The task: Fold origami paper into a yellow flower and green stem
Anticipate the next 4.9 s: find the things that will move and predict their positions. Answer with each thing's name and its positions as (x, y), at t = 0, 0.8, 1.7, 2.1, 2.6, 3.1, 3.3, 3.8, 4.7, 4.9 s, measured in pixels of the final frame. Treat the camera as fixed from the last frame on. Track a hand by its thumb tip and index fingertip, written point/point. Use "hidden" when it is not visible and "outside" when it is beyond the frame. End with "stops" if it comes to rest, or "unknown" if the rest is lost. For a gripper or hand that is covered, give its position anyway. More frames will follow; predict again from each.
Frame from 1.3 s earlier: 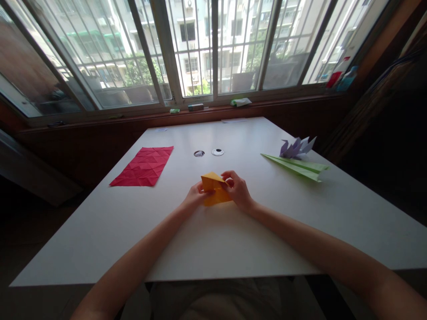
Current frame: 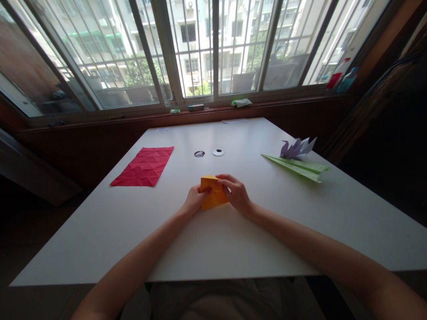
right hand: (224, 184)/(216, 184) (216, 190)/(212, 183) (216, 190)/(211, 183) (216, 190)/(212, 182) (220, 184)/(214, 181) (220, 185)/(218, 188) (217, 188)/(215, 190) (216, 191)/(214, 195) (221, 188)/(222, 192) (222, 188)/(221, 191)

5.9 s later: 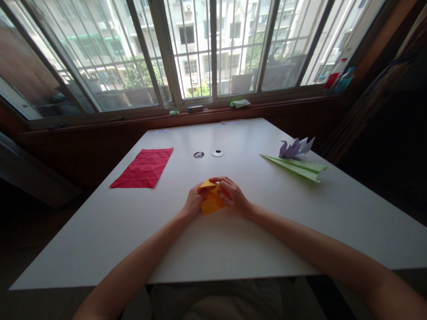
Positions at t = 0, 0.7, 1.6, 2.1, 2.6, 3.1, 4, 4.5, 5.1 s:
folded yellow origami paper: (211, 197) (206, 193) (211, 191) (212, 190) (214, 194) (216, 199) (213, 196) (215, 190) (217, 183)
left hand: (209, 188)/(213, 186) (206, 190)/(207, 188) (201, 180)/(207, 185) (210, 186)/(210, 184) (209, 185)/(209, 183) (210, 187)/(211, 186) (206, 183)/(205, 183) (212, 190)/(213, 185) (212, 187)/(213, 190)
right hand: (220, 192)/(213, 190) (216, 202)/(214, 204) (218, 187)/(218, 188) (217, 187)/(218, 188) (217, 187)/(222, 189) (217, 185)/(220, 191) (216, 186)/(220, 192) (220, 181)/(221, 187) (225, 176)/(224, 182)

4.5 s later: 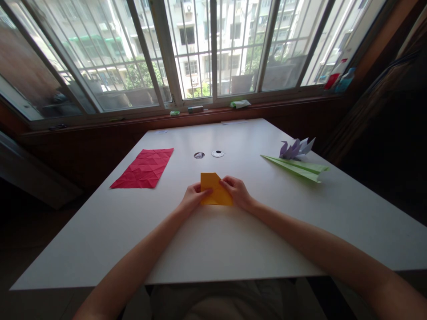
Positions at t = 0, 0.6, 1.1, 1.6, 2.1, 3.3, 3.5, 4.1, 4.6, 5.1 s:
folded yellow origami paper: (215, 190) (217, 183) (211, 178) (210, 177) (220, 191) (214, 197) (214, 195) (213, 198) (216, 200) (218, 202)
left hand: (213, 191)/(213, 186) (212, 188)/(213, 191) (206, 183)/(207, 184) (206, 183)/(207, 184) (214, 192)/(214, 192) (213, 189)/(214, 190) (212, 187)/(213, 190) (211, 184)/(213, 189) (211, 187)/(212, 193) (214, 189)/(213, 194)
right hand: (221, 181)/(221, 188) (225, 176)/(225, 182) (225, 177)/(227, 186) (219, 185)/(219, 187) (223, 179)/(223, 175) (221, 184)/(218, 181) (222, 183)/(222, 183) (223, 186)/(217, 185) (217, 191)/(215, 183) (218, 194)/(217, 190)

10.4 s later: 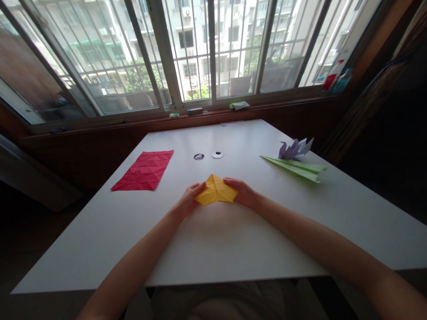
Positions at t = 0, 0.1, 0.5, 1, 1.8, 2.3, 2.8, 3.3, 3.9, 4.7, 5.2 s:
folded yellow origami paper: (216, 191) (215, 190) (213, 181) (208, 176) (209, 179) (213, 182) (215, 183) (216, 185) (219, 179) (217, 181) (211, 180)
left hand: (206, 183)/(209, 188) (205, 182)/(209, 186) (207, 184)/(211, 182) (203, 181)/(206, 180) (205, 183)/(206, 179) (210, 191)/(214, 188) (212, 192)/(215, 190) (213, 193)/(217, 191) (210, 189)/(210, 189) (211, 189)/(213, 184) (205, 184)/(206, 178)
right hand: (224, 182)/(219, 184) (223, 181)/(219, 183) (225, 176)/(226, 179) (219, 185)/(220, 175) (220, 184)/(221, 175) (220, 185)/(220, 174) (220, 188)/(215, 177) (220, 189)/(214, 179) (222, 184)/(218, 176) (221, 186)/(217, 178) (220, 185)/(218, 181)

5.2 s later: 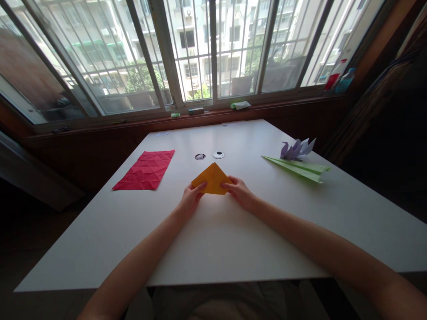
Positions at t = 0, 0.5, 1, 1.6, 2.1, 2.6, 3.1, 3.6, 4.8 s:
folded yellow origami paper: (213, 180) (211, 182) (206, 180) (203, 178) (206, 180) (207, 181) (210, 180) (209, 181) (209, 183)
left hand: (207, 184)/(208, 178) (213, 189)/(212, 182) (207, 185)/(208, 179) (203, 182)/(203, 178) (206, 183)/(206, 178) (208, 185)/(209, 179) (202, 181)/(207, 183) (194, 174)/(208, 177) (197, 178)/(203, 177)
right hand: (222, 186)/(220, 181) (221, 191)/(218, 182) (221, 190)/(218, 181) (221, 189)/(219, 182) (223, 186)/(219, 178) (220, 188)/(217, 182) (221, 187)/(215, 183) (220, 190)/(210, 186) (219, 189)/(216, 186)

